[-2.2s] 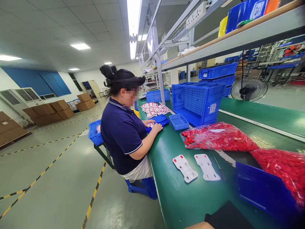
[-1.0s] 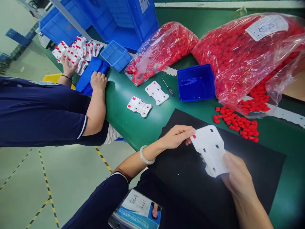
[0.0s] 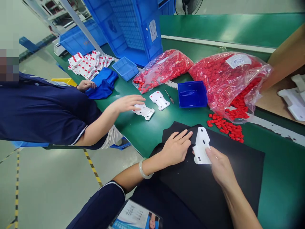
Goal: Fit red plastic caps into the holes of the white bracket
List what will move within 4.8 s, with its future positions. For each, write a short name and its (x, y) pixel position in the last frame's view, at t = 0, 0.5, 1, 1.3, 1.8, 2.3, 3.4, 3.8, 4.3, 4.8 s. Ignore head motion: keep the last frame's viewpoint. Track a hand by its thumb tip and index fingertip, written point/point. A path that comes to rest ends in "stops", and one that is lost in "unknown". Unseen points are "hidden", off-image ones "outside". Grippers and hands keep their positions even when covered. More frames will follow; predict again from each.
white plastic bracket: (202, 146) (201, 148) (200, 153) (194, 148) (195, 150) (201, 149) (197, 145) (199, 148) (196, 152) (193, 151)
black cloth mat: (205, 181) (208, 181) (208, 181) (206, 177) (205, 181) (202, 182) (201, 177) (202, 181) (195, 176) (195, 176)
left hand: (187, 147)/(191, 147) (181, 133)/(184, 134) (186, 135)/(185, 144) (172, 129)/(170, 130) (183, 148)/(184, 150) (169, 135)/(170, 133) (177, 130)/(176, 130) (185, 143)/(192, 136) (177, 134)/(177, 139) (177, 129)/(176, 136)
right hand: (205, 149)/(199, 145) (208, 154)/(198, 147) (208, 158)/(196, 153) (200, 151)/(192, 149) (199, 150)/(192, 151) (210, 152)/(199, 147) (202, 149)/(196, 144) (204, 150)/(198, 146) (204, 157)/(196, 151) (200, 155)/(193, 151)

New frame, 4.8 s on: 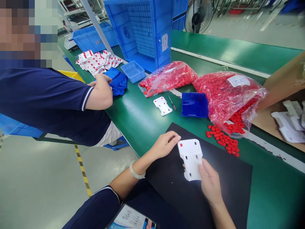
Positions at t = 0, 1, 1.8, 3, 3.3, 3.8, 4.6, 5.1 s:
white plastic bracket: (192, 159) (201, 155) (169, 156) (176, 157) (180, 162) (168, 166) (170, 170) (172, 171)
left hand: (179, 136)/(177, 142) (160, 136)/(160, 127) (163, 135)/(188, 144) (174, 156)/(190, 153) (181, 170)/(191, 157) (162, 141)/(188, 167) (169, 146)/(184, 170) (168, 144)/(194, 178)
right hand: (199, 163)/(191, 159) (211, 159)/(201, 152) (210, 146)/(207, 143) (186, 148)/(183, 147) (186, 153)/(186, 155) (190, 162)/(186, 146) (187, 160)/(185, 159) (186, 156)/(178, 157)

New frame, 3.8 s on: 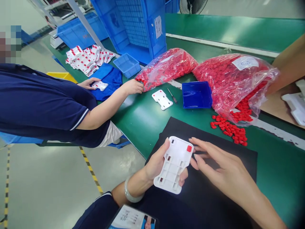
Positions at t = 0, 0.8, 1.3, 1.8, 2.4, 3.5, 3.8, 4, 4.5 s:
white plastic bracket: (174, 165) (176, 168) (178, 169) (181, 151) (179, 150) (179, 150) (179, 150) (179, 150) (176, 145)
black cloth mat: (200, 181) (200, 181) (200, 181) (200, 181) (198, 169) (194, 170) stops
small red plastic cap: hidden hidden hidden hidden hidden (189, 146) (182, 140) (179, 135) (195, 98)
left hand: (165, 138)/(195, 163) (173, 142)/(191, 167) (171, 140)/(202, 174) (180, 140)/(183, 134) (171, 126)/(173, 128) (191, 148)/(192, 150) (182, 135)/(183, 144) (179, 131)/(181, 141) (175, 124)/(179, 133)
right hand: (197, 158)/(191, 141) (193, 156)/(190, 155) (192, 152)/(184, 153) (223, 142)/(218, 139) (215, 129)/(214, 129) (195, 150)/(192, 149) (188, 143)/(183, 139) (182, 138)/(178, 135) (196, 97)/(197, 97)

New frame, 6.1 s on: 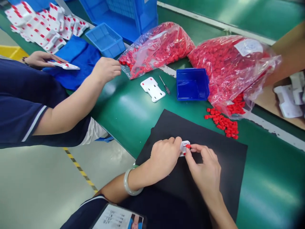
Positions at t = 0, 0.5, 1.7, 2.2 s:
left hand: (179, 149)/(177, 147) (181, 150)/(178, 153) (187, 154)/(180, 152) (182, 149)/(177, 153)

